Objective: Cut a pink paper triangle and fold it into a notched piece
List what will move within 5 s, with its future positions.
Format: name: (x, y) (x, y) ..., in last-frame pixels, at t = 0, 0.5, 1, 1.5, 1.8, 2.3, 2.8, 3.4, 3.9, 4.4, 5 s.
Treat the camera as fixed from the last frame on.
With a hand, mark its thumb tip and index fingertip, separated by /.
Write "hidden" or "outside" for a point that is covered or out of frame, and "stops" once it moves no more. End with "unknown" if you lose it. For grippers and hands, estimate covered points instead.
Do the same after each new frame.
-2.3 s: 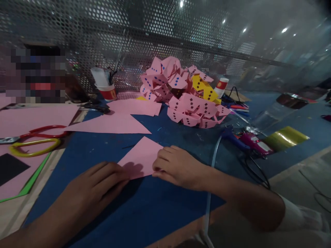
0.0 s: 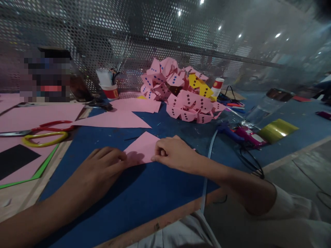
right hand: (152, 158)/(159, 158) (151, 158)/(158, 157) (157, 159)/(163, 157) (164, 158)/(168, 157) (168, 156)/(171, 156) (174, 154)/(179, 155) (178, 152)/(182, 154) (181, 152)/(186, 153) (185, 150)/(189, 152) (186, 151)/(189, 151) (185, 151)/(182, 151)

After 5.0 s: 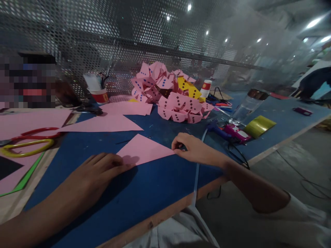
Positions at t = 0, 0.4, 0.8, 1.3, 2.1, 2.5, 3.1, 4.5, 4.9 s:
left hand: (114, 169)/(134, 166) (115, 169)/(135, 164) (115, 170)/(134, 167) (114, 169)/(134, 166) (114, 169)/(133, 166) (115, 169)/(135, 166) (128, 165)/(133, 166) (138, 161)/(138, 163) (133, 163)/(134, 164)
right hand: (177, 150)/(174, 151) (160, 156)/(159, 157) (149, 159)/(149, 159) (163, 156)/(163, 156) (184, 150)/(183, 151) (171, 148)/(169, 150) (154, 158)/(153, 161) stops

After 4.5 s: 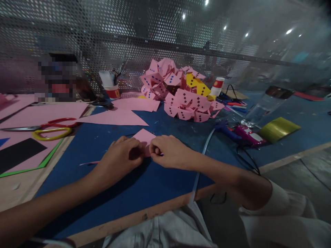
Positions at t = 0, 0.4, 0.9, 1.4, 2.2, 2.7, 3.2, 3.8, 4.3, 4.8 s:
pink paper triangle: (144, 141) (144, 143) (143, 144) (142, 146) stops
left hand: (140, 155)/(140, 156) (136, 156)/(137, 157) (129, 157)/(128, 158) (115, 159)/(115, 159) (108, 160)/(106, 160) (99, 161)/(98, 163) (94, 158)/(91, 159) (119, 159)/(121, 160) (116, 160)/(116, 164) (117, 158)/(115, 161)
right hand: (156, 154)/(154, 155) (155, 153)/(154, 155) (155, 154)/(154, 155) (156, 154)/(154, 155) (156, 154)/(154, 156) (156, 154)/(155, 156) (156, 154)/(155, 156) (153, 154)/(153, 155) (149, 156)/(152, 155) (150, 152)/(156, 153)

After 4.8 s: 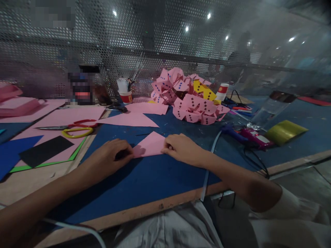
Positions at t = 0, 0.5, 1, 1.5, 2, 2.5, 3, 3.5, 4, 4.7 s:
left hand: (133, 154)/(131, 157) (136, 154)/(135, 155) (140, 158)/(143, 160) (151, 151)/(151, 154) (151, 152)/(150, 155) (152, 152)/(151, 154) stops
right hand: (162, 151)/(167, 152) (162, 151)/(168, 150) (164, 150)/(162, 151) (160, 151)/(160, 151) (163, 151)/(163, 151) (170, 150)/(169, 151) (173, 150)/(173, 151) (176, 151)/(176, 150) (179, 150)/(178, 150) (182, 150)/(181, 150)

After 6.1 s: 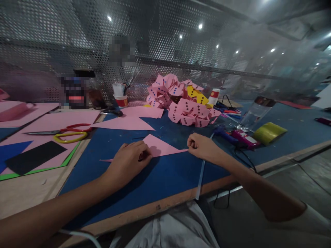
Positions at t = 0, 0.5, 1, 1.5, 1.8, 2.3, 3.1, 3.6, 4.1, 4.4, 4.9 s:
left hand: (150, 155)/(147, 158) (147, 155)/(147, 158) (146, 156)/(148, 157) (144, 156)/(142, 159) (143, 156)/(142, 158) (140, 156)/(139, 158) (138, 156)/(136, 158) (134, 158)/(131, 158) (132, 158)/(130, 159) (131, 158)/(129, 159) (122, 159)/(120, 160)
right hand: (192, 148)/(190, 147) (163, 153)/(161, 154) stops

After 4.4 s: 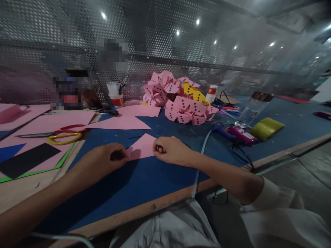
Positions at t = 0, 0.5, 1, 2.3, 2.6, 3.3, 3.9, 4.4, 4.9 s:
left hand: (126, 158)/(124, 159) (117, 160)/(116, 161) (112, 160)/(112, 161) (139, 154)/(135, 157) (141, 153)/(138, 156) (134, 156)/(134, 158) (124, 160)/(125, 161) (114, 161)/(115, 163) unknown

